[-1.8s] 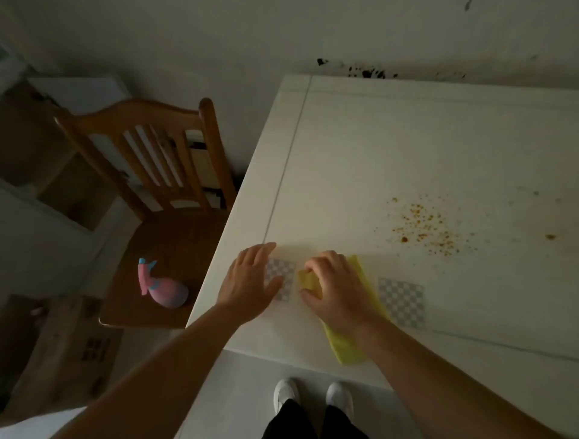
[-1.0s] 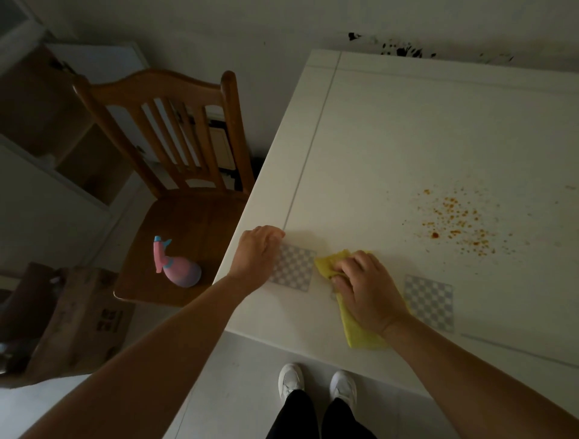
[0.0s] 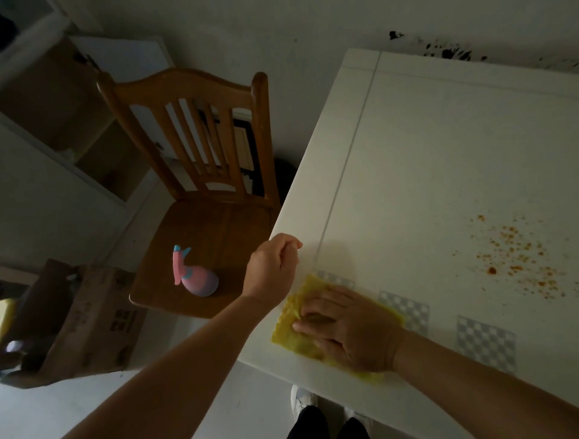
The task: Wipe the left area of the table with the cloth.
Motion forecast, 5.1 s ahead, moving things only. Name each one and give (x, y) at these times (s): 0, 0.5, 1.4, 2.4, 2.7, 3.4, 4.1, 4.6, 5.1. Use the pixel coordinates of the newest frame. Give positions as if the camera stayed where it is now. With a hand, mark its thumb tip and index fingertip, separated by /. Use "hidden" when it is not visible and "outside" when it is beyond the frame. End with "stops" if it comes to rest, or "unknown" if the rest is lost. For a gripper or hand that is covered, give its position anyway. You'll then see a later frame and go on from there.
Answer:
yellow cleaning cloth: (336, 324) (345, 246) (377, 110) (446, 87) (454, 99) (447, 149) (440, 292) (457, 380) (522, 379)
left hand: (290, 242)/(300, 245) (312, 191)/(310, 176) (374, 97)/(368, 79) (384, 103)/(395, 101) (388, 104)/(397, 101) (394, 129)/(394, 125) (379, 256)/(386, 242) (389, 305)/(386, 279) (399, 312)/(388, 275)
right hand: (313, 338)/(294, 321) (316, 240)/(304, 227) (358, 104)/(354, 96) (441, 72)/(443, 62) (439, 90)/(435, 77) (418, 151)/(407, 129) (407, 304)/(382, 269) (425, 402)/(394, 364) (486, 383)/(454, 347)

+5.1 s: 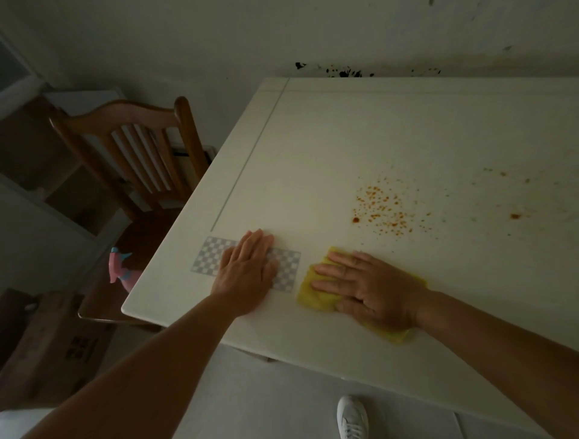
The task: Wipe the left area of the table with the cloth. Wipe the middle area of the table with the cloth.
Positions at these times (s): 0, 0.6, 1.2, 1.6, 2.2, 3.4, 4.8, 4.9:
yellow cleaning cloth: (362, 293) (370, 211) (381, 152) (388, 124) (400, 95) (433, 160) (517, 354) (532, 349)
left hand: (273, 259)/(270, 233) (303, 186)/(296, 162) (332, 156)/(323, 138) (349, 132)/(339, 113) (368, 119)/(356, 97) (367, 127)/(359, 126) (386, 236)/(378, 216) (386, 235)/(379, 217)
right hand: (332, 301)/(311, 277) (345, 208)/(332, 189) (360, 147)/(351, 134) (369, 117)/(362, 107) (389, 84)/(387, 76) (412, 163)/(396, 148) (491, 363)/(457, 322) (503, 352)/(468, 314)

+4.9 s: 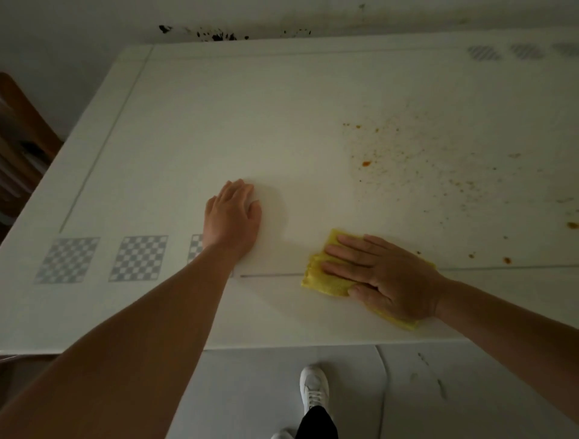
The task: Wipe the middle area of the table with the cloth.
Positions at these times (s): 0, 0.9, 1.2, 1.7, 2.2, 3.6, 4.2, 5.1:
yellow cleaning cloth: (367, 276) (353, 130) (353, 89) (349, 58) (396, 59) (444, 238) (486, 283) (476, 140)
left hand: (253, 201)/(248, 185) (304, 133)/(302, 108) (323, 86)/(317, 62) (344, 72)/(338, 62) (344, 75)/(337, 66) (372, 176)/(362, 149) (374, 178)/(364, 152) (421, 124)/(414, 97)
right hand: (347, 285)/(321, 259) (336, 124)/(325, 109) (333, 82)/(321, 72) (336, 49)/(333, 45) (387, 51)/(382, 43) (430, 244)/(405, 225) (477, 291)/(446, 272) (465, 139)/(448, 126)

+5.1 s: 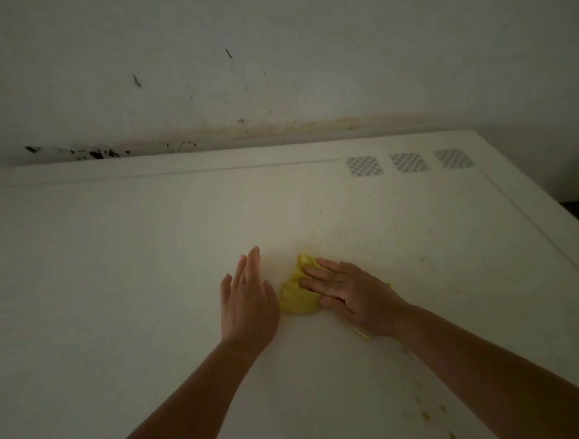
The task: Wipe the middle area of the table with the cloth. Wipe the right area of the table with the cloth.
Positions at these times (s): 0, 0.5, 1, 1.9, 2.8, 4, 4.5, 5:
yellow cleaning cloth: (332, 295) (317, 189) (331, 159) (385, 206) (439, 363) outside outside outside
left hand: (261, 279)/(253, 244) (304, 190)/(287, 171) (310, 190)/(300, 174) (316, 194)/(315, 196) (340, 352)/(323, 309) (349, 361)/(333, 317) (349, 361)/(334, 317) (358, 384)/(343, 343)
right hand: (319, 294)/(299, 275) (302, 186)/(290, 175) (317, 152)/(323, 139) (372, 208)/(360, 188) (423, 379)/(393, 340) outside outside outside

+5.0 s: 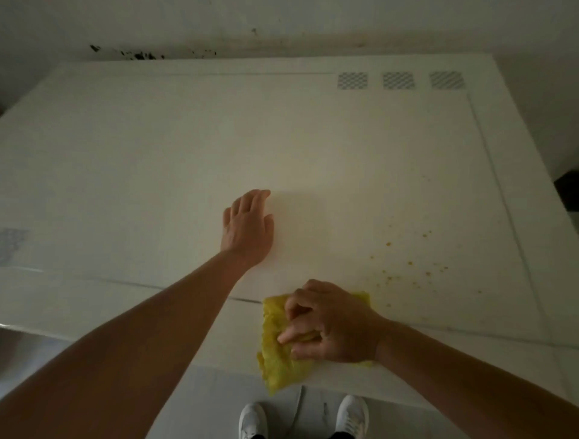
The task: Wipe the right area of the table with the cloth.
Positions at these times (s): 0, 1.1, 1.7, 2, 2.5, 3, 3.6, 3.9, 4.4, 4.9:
yellow cleaning cloth: (311, 337) (383, 165) (385, 94) (401, 75) (449, 71) (437, 90) (433, 164) (437, 209) (438, 293) (491, 368)
left hand: (267, 214)/(266, 190) (333, 137)/(328, 123) (371, 96)/(358, 77) (370, 96)/(366, 82) (369, 97)/(365, 84) (370, 101)/(367, 93) (370, 127)/(372, 117) (385, 168)/(386, 149) (374, 211)/(374, 186) (376, 215)/(389, 200)
right hand: (288, 352)/(278, 337) (360, 158)/(358, 152) (365, 83)/(366, 83) (396, 56)/(397, 64) (450, 50)/(460, 62) (425, 82)/(422, 69) (411, 164)/(399, 143) (411, 211)/(396, 187) (411, 297)/(392, 265) (461, 366)/(439, 328)

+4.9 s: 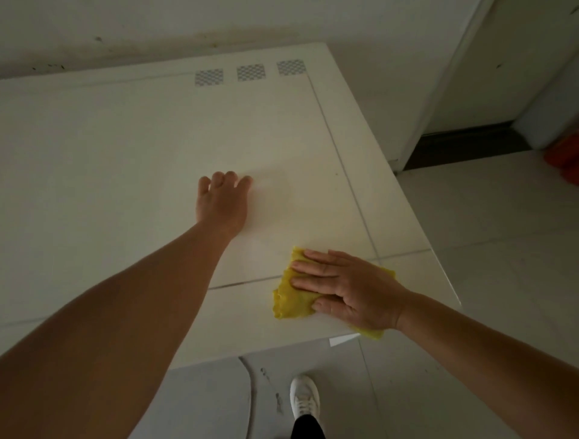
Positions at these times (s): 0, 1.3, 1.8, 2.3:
yellow cleaning cloth: (332, 291) (314, 74) (323, 79) (329, 132)
left hand: (233, 192)/(246, 176) (285, 89)/(278, 71) (285, 91)/(286, 84) (279, 114)/(275, 98)
right hand: (310, 299)/(291, 273) (299, 63)/(300, 57) (308, 68)/(317, 57) (310, 127)/(310, 107)

